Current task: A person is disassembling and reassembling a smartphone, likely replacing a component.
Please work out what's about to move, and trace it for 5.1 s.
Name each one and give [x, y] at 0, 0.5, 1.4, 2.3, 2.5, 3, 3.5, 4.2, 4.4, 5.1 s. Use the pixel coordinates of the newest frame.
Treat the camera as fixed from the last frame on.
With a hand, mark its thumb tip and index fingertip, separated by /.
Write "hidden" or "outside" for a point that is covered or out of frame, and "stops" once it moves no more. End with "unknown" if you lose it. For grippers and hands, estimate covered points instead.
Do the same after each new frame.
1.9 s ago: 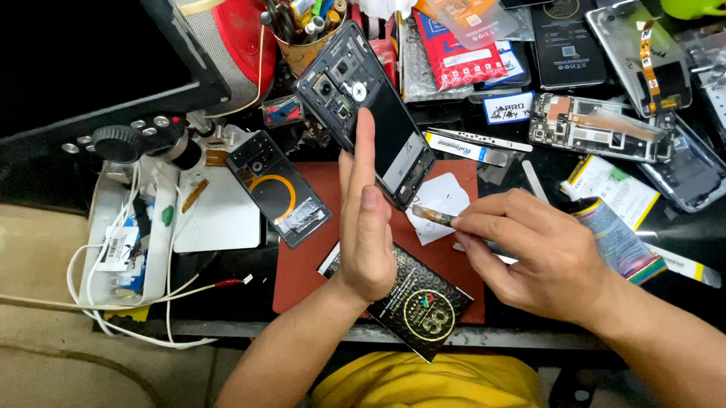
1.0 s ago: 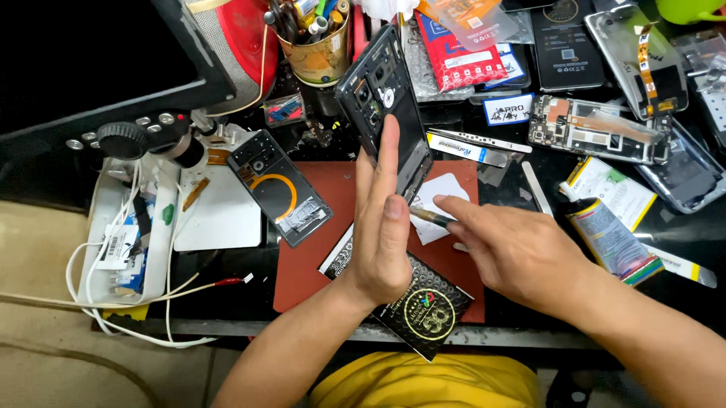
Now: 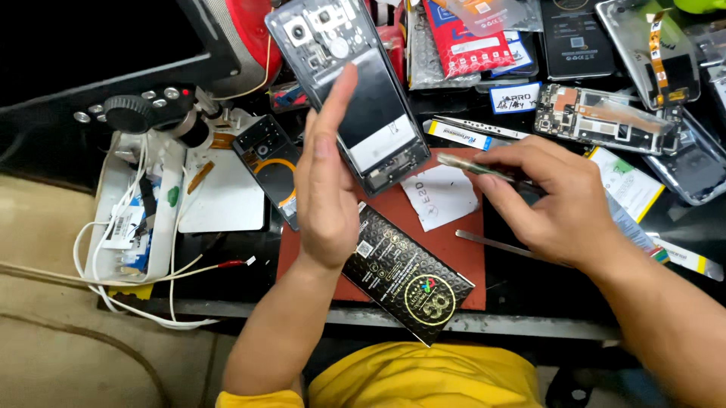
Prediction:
opened smartphone with exposed battery: [349, 88] [314, 104] [313, 101] [409, 125] [407, 126] [406, 123] [405, 124] [380, 106] [356, 88] [376, 81]
craft knife with brass collar: [490, 172] [434, 189] hidden [482, 164] [480, 165] [480, 168] [480, 170] [490, 167] [475, 174] [472, 179]
left hand: [320, 143]/[345, 75] [274, 135]/[306, 71] [277, 131]/[316, 74] [421, 157]/[426, 153] [421, 155]/[424, 158] [418, 156]/[422, 160] [418, 156]/[423, 159] [389, 147]/[392, 101] [373, 148]/[357, 87] [397, 160]/[380, 88]
right hand: [483, 176]/[477, 162] [424, 192]/[409, 185] [410, 175]/[416, 179] [487, 169]/[481, 152] [477, 171]/[477, 157] [492, 169]/[481, 157] [488, 173]/[483, 162] [487, 175]/[494, 165] [479, 179]/[470, 172] [475, 181]/[469, 156]

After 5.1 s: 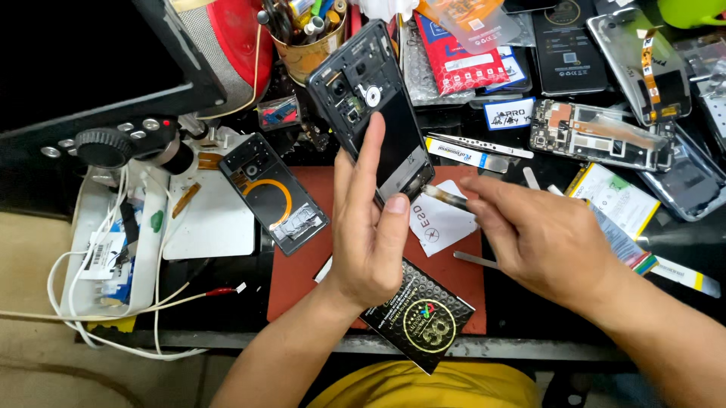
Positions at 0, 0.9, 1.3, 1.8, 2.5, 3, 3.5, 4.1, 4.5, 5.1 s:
opened smartphone with exposed battery: [372, 116] [371, 119] [376, 119] [356, 136] [396, 149] [392, 151] [392, 147] [358, 122] [367, 116] [385, 138]
craft knife with brass collar: [471, 206] [466, 207] [464, 211] [490, 203] [478, 203] [472, 210] [473, 209] [460, 215] [458, 214] [482, 209]
left hand: [396, 199]/[376, 120] [395, 202]/[377, 124] [400, 203]/[382, 122] [369, 178]/[386, 140] [412, 190]/[421, 187] [402, 183]/[411, 185] [407, 187]/[418, 186] [367, 192]/[350, 120] [383, 203]/[365, 124] [400, 191]/[415, 184]
right hand: [474, 208]/[467, 182] [472, 205]/[460, 172] [449, 226]/[444, 176] [492, 210]/[484, 191] [472, 211]/[477, 194] [471, 218]/[473, 200] [475, 216]/[477, 199] [466, 225]/[466, 222] [462, 225]/[460, 224] [489, 217]/[492, 213]

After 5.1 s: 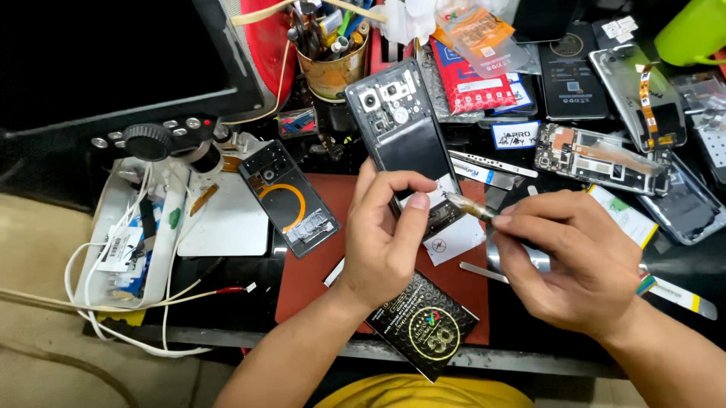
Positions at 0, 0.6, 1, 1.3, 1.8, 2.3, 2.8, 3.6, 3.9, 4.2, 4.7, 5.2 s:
opened smartphone with exposed battery: [406, 147] [410, 148] [405, 147] [384, 129] [393, 128] [407, 131] [412, 129] [417, 137] [417, 138] [423, 139] [421, 143] [420, 160]
craft knife with brass collar: [492, 218] [484, 221] [488, 218] [473, 224] [472, 224] [474, 223] [473, 224] [473, 225] [470, 226] [471, 227] [467, 231] [496, 213]
left hand: [418, 196]/[431, 191] [423, 196]/[432, 196] [412, 195]/[425, 170] [397, 203]/[379, 131] [408, 208]/[394, 134] [419, 211]/[411, 137] [419, 213]/[416, 139] [422, 212]/[421, 141] [422, 212]/[418, 141] [420, 214]/[424, 144] [418, 214]/[421, 140] [431, 200]/[443, 183]
right hand: [499, 225]/[502, 221] [492, 233]/[489, 229] [495, 229]/[498, 221] [480, 231]/[476, 223] [477, 228]/[471, 222] [479, 228]/[473, 191] [470, 235]/[466, 193] [465, 231]/[459, 187] [467, 230]/[461, 194] [464, 230]/[455, 200] [450, 236]/[443, 218] [511, 212]/[491, 199]

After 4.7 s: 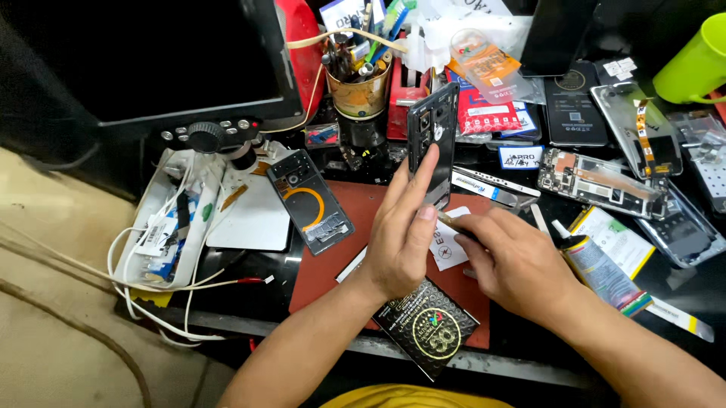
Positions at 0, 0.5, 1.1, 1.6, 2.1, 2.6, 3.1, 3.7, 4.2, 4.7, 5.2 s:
opened smartphone with exposed battery: [433, 150] [432, 166] [430, 165] [429, 164] [429, 164] [416, 158] [388, 136] [402, 135] [413, 141] stops
craft knife with brass collar: [472, 235] [497, 217] [488, 219] [488, 217] [489, 218] [493, 217] [488, 212] [490, 214] [488, 220] stops
left hand: [428, 210]/[433, 148] [440, 200]/[451, 187] [441, 201]/[447, 198] [436, 195]/[447, 196] [438, 194]/[446, 196] [418, 188]/[432, 166] [395, 187]/[414, 150] [409, 190]/[431, 161] [413, 194]/[438, 167] stops
right hand: [456, 239]/[450, 221] [511, 216]/[493, 205] [505, 215]/[478, 207] [504, 214]/[476, 204] [502, 216]/[479, 202] [496, 221]/[488, 203] [489, 219]/[484, 210] [489, 217]/[466, 193] [482, 230]/[468, 199] [472, 228]/[472, 190] [476, 217]/[466, 197]

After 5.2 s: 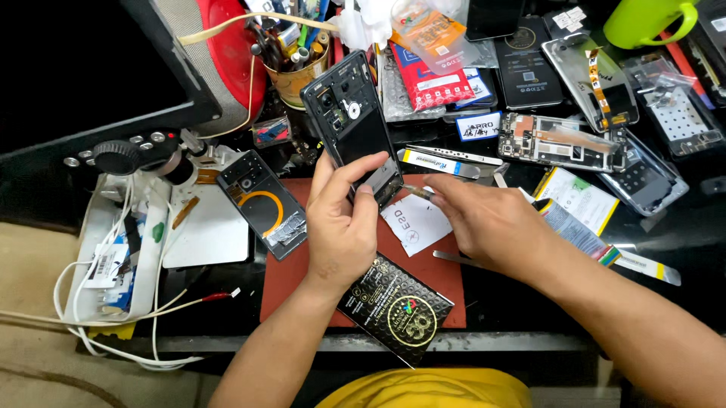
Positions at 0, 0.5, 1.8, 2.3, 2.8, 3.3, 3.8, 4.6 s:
opened smartphone with exposed battery: [353, 130] [351, 138] [332, 143] [349, 151] [377, 162] [374, 158] [378, 155] [347, 141]
craft knife with brass collar: [442, 201] [439, 203] outside [478, 111] [439, 203] [432, 201] [440, 203] [458, 195]
left hand: [364, 190]/[383, 157] [361, 194]/[378, 160] [338, 183]/[339, 138] [353, 179]/[358, 142] [390, 191]/[395, 179] [385, 187]/[390, 184] [382, 183]/[395, 178] [357, 184]/[361, 145]
right hand: [432, 199]/[420, 179] [427, 211]/[415, 175] outside [473, 121]/[460, 92] [430, 207]/[425, 186] [430, 201]/[425, 193] [438, 204]/[433, 197] [460, 197]/[456, 197]

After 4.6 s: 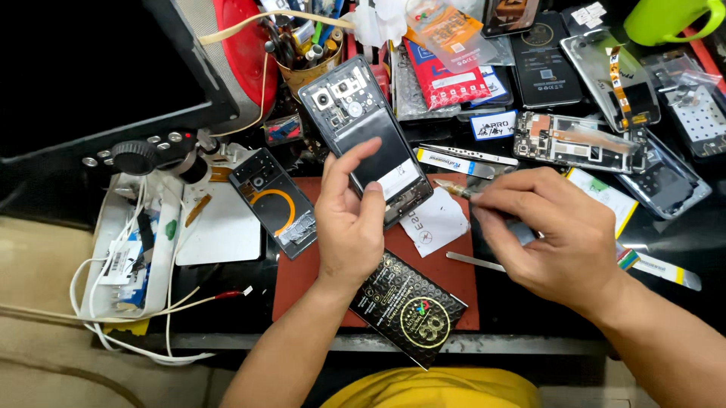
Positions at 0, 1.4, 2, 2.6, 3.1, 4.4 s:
opened smartphone with exposed battery: [365, 142] [372, 135] [378, 135] [373, 134] [367, 144] [405, 162]
craft knife with brass collar: [479, 198] [468, 202] [467, 203] [468, 205] [485, 200] [457, 217]
left hand: [375, 186]/[380, 146] [380, 189]/[401, 161] [385, 192]/[406, 162] [378, 188]/[397, 157] [370, 185]/[370, 144] [409, 191]/[420, 190]
right hand: [481, 201]/[477, 200] [468, 206]/[457, 174] [458, 207]/[455, 174] [456, 218]/[441, 184] [483, 208]/[481, 188] [456, 220]/[449, 212]

